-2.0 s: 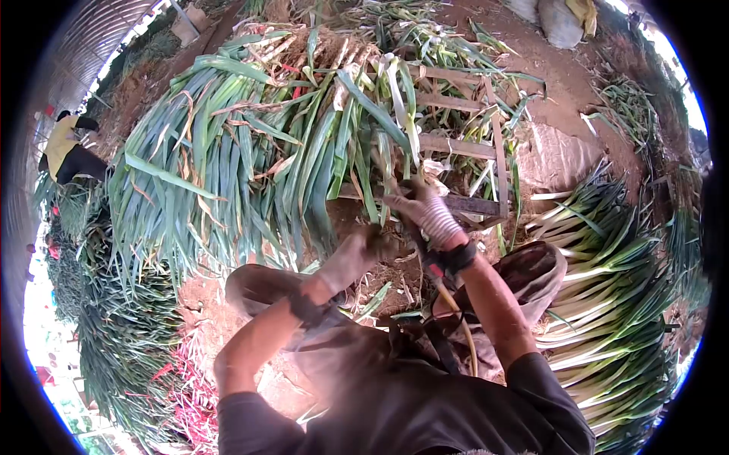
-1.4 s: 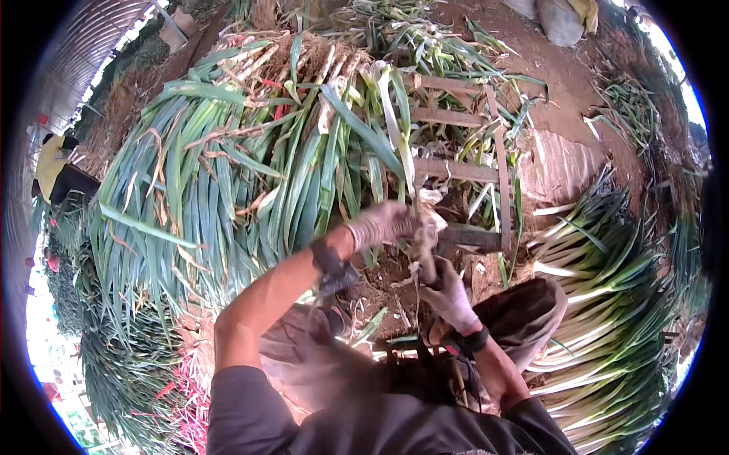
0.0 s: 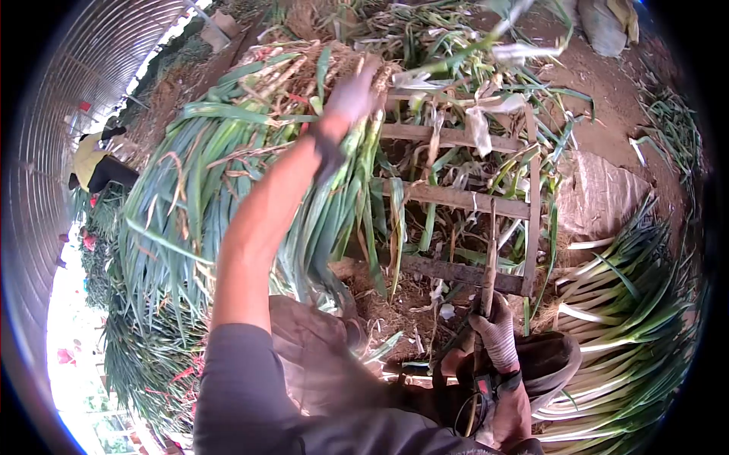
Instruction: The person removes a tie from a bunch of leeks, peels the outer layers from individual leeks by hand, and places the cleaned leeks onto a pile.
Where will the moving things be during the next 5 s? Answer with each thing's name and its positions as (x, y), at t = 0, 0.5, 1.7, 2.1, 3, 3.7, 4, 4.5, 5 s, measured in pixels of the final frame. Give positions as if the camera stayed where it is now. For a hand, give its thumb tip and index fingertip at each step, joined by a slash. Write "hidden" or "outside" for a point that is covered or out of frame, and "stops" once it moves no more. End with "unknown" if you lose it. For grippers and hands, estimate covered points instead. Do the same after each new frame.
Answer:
air peeling gun with hose: (489, 282) (483, 284) (453, 302) (468, 301) (481, 293) (481, 293) (490, 293) (469, 356) (456, 359)
slender leek: hidden hidden (456, 234) (471, 242) (475, 222) stops
thick leek: hidden hidden (423, 229) (445, 234) (449, 211) stops
thin yellow-green leek: hidden hidden (377, 198) (354, 187) (392, 193) (402, 160) (385, 191) stops
short-rooted leek: hidden hidden (367, 126) (367, 126) (367, 126) (344, 88) (286, 67) (351, 210) (351, 210)
left hand: (392, 104)/(372, 65) (314, 216)/(279, 190) (339, 293)/(334, 283) (327, 271)/(317, 262) (372, 157)/(357, 152) (340, 33)/(322, 21) (263, 112)/(256, 88) (385, 297)/(381, 276) (445, 297)/(440, 287)
right hand: (473, 315)/(478, 297) (462, 304)/(492, 283) (419, 314)/(433, 296) (426, 312)/(436, 295) (462, 315)/(497, 294) (467, 309)/(494, 291) (471, 316)/(496, 293) (445, 383)/(459, 358) (441, 387)/(460, 366)

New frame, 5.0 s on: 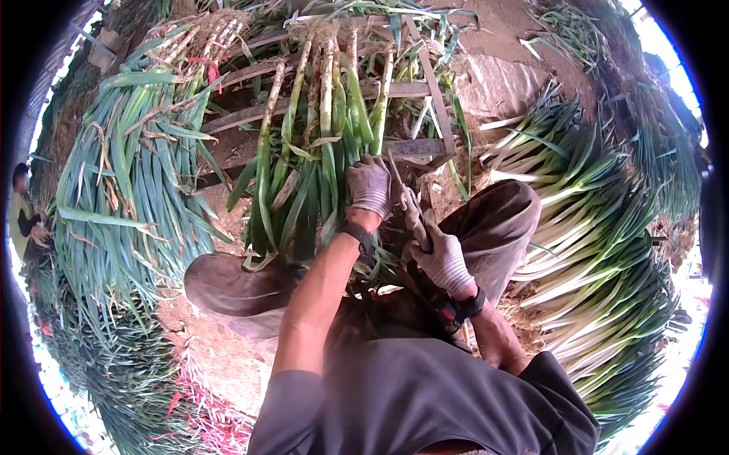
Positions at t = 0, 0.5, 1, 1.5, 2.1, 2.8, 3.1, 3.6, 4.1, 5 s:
air peeling gun with hose: (412, 216) (405, 214) (400, 187) (395, 138) (406, 114) (421, 107) (424, 148) (383, 167) (374, 136) (367, 66)
slender leek: (380, 114) (378, 122) (380, 114) (382, 110) (391, 114) (401, 112) (402, 115) (426, 118) stops
thick leek: (358, 108) (358, 108) (358, 108) (358, 108) (358, 108) (358, 108) (358, 108) (353, 103) (352, 101) (355, 86)
left hand: (377, 170)/(369, 162) (378, 179)/(369, 171) (380, 177)/(371, 168) (379, 176)/(370, 168) (384, 184)/(375, 174) (398, 188)/(385, 161) (399, 193)/(395, 181) (345, 154)/(348, 142) (352, 143)/(351, 133) (368, 113)/(353, 108)
right hand: (412, 251)/(420, 224) (411, 248)/(425, 211) (403, 210)/(418, 177) (398, 157)/(412, 133) (406, 134)/(418, 121) (421, 128)/(430, 118) (423, 176)/(432, 157) (394, 194)/(396, 166) (379, 154)/(387, 135) (368, 82)/(375, 80)

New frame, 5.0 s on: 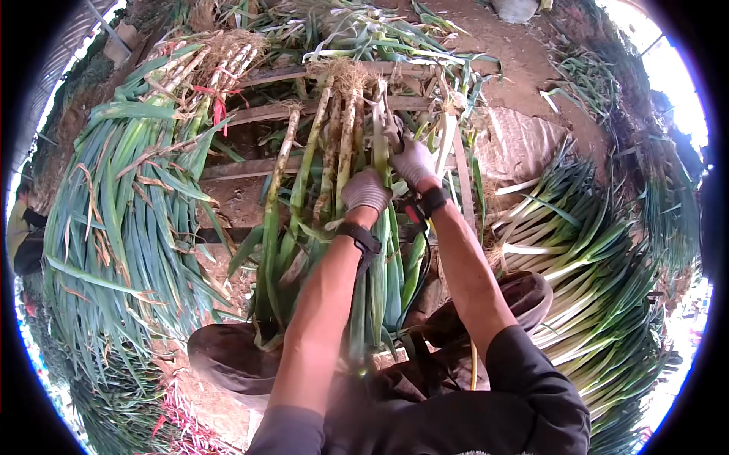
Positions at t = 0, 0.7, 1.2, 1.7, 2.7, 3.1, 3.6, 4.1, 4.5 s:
air peeling gun with hose: (394, 134) (426, 233) (389, 286) (393, 302) (364, 205) (354, 164) (400, 266) (396, 245) (376, 246)
thick leek: (379, 157) (402, 194) (436, 227) stops
long leek: (345, 165) (345, 165) (341, 190) (348, 202) (346, 189) (346, 183) (355, 188) (421, 201) (421, 201)
leek with roots: (358, 154) (358, 154) (358, 154) (358, 154) (358, 154) (358, 154) (358, 154) (358, 154) (356, 168)
left hand: (391, 192)/(374, 182) (409, 227)/(396, 219) (353, 246)/(336, 235) (366, 266)/(364, 260) (356, 260)/(341, 249) (356, 260)/(341, 245) (371, 271)/(354, 255) (385, 279)/(382, 265) (351, 228)/(350, 213)
right hand: (394, 154)/(401, 150) (428, 272)/(432, 239) (400, 319)/(399, 280) (404, 334)/(407, 298) (371, 231)/(376, 204) (357, 186)/(364, 169) (409, 301)/(411, 264) (402, 282)/(411, 250) (384, 272)/(391, 254)

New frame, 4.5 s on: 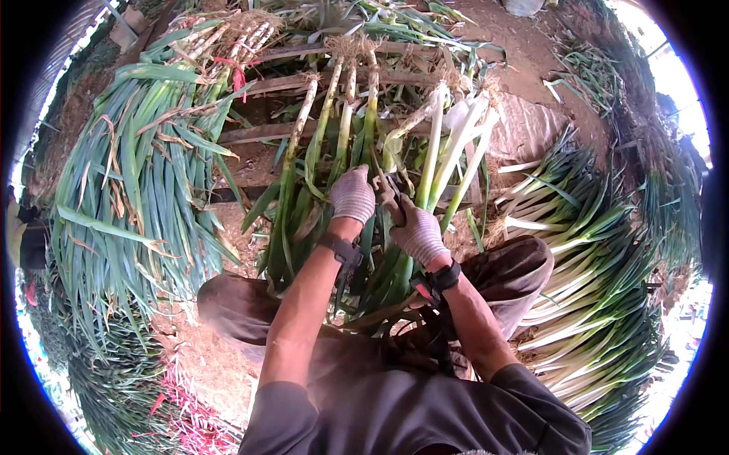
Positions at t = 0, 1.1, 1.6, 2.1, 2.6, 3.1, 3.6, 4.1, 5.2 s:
air peeling gun with hose: (390, 198) (384, 115) (380, 98) (412, 175) (382, 230) (366, 238) (356, 216) (358, 205) (356, 97)
leek with roots: (369, 134) (367, 120) (365, 117) (376, 132) (389, 156) stops
left hand: (366, 182)/(365, 169) (367, 159)/(361, 153) (366, 158)/(358, 151) (378, 176)/(373, 173) (337, 210)/(331, 199) (336, 203)/(332, 193) (335, 195)/(330, 183) (335, 190)/(323, 172) (349, 177)/(329, 172)
right hand: (397, 223)/(403, 207) (386, 123)/(396, 121) (380, 113)/(388, 104) (414, 206)/(420, 177) (383, 260)/(393, 223) (372, 265)/(379, 238) (348, 240)/(370, 215) (362, 223)/(371, 198) (356, 107)/(367, 106)

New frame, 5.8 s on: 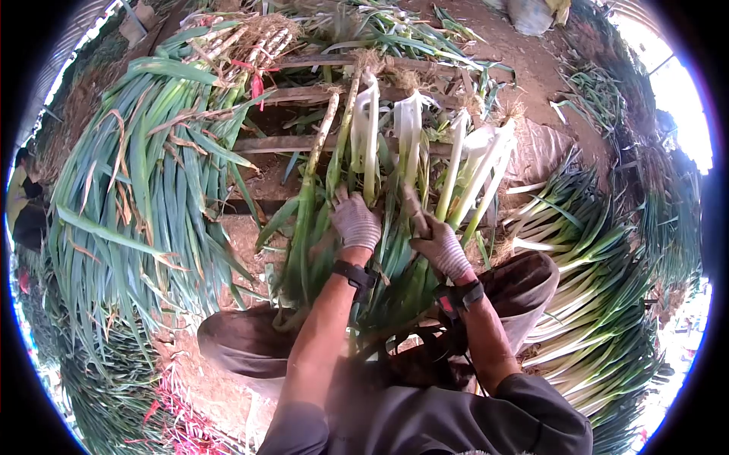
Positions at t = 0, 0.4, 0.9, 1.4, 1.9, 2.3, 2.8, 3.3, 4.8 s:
air peeling gun with hose: (413, 209) (413, 215) (376, 244) (373, 248) (362, 215) (366, 226) (354, 181) (353, 151) (353, 259)
leek with roots: (371, 157) (404, 189) (381, 194) stops
thin yellow-green leek: (343, 134) (343, 134) (340, 147) (339, 149) (337, 150) (334, 150) (337, 147) (336, 141) (347, 162)
left hand: (379, 207)/(357, 197) (398, 255)/(383, 232) (336, 202)/(325, 197) (338, 211)/(321, 201) (339, 212)/(333, 208) (330, 211)/(329, 209) (334, 209)/(338, 214) (341, 218)/(339, 218) (306, 237)/(296, 238)
right hand: (411, 244)/(415, 212) (412, 249)/(416, 214) (383, 270)/(388, 248) (385, 271)/(385, 250) (372, 242)/(377, 218) (375, 255)/(382, 229) (365, 209)/(371, 186) (357, 164)/(364, 156) (370, 292)/(366, 256)

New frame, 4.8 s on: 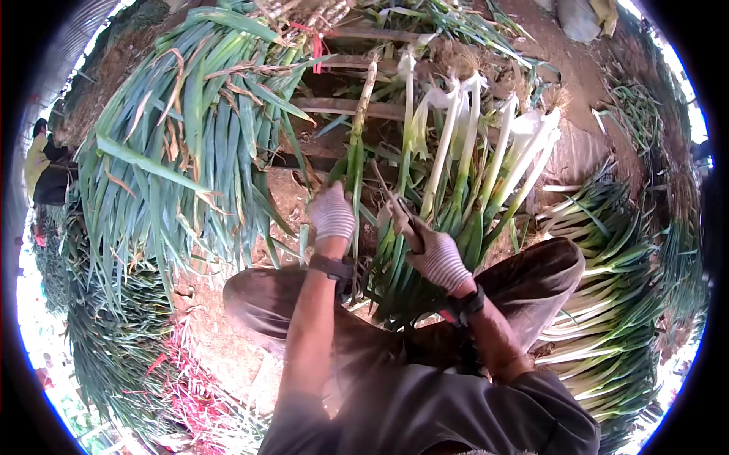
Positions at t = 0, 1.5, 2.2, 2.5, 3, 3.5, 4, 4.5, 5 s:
air peeling gun with hose: (401, 220) (390, 222) (373, 177) (363, 142) (366, 125) (435, 263) (461, 265) (450, 280) (444, 290)
short-rooted leek: (357, 136) (355, 155) (351, 144) (352, 143) (352, 146) (368, 152) (396, 163) (374, 169) (372, 155)
left hand: (356, 194)/(345, 194) (356, 210)/(358, 202) (362, 202)/(361, 200) (364, 204)/(362, 198) (367, 204)/(361, 195) (384, 214)/(375, 198) (399, 210)/(393, 201) (351, 201)/(353, 186) (376, 164)/(361, 150)
right hand: (413, 254)/(414, 218) (401, 253)/(401, 222) (384, 198)/(388, 175) (371, 164)/(377, 146) (375, 154)/(378, 136) (446, 293)/(444, 258) (465, 297)/(468, 262) (457, 312)/(452, 282) (463, 319)/(455, 288)

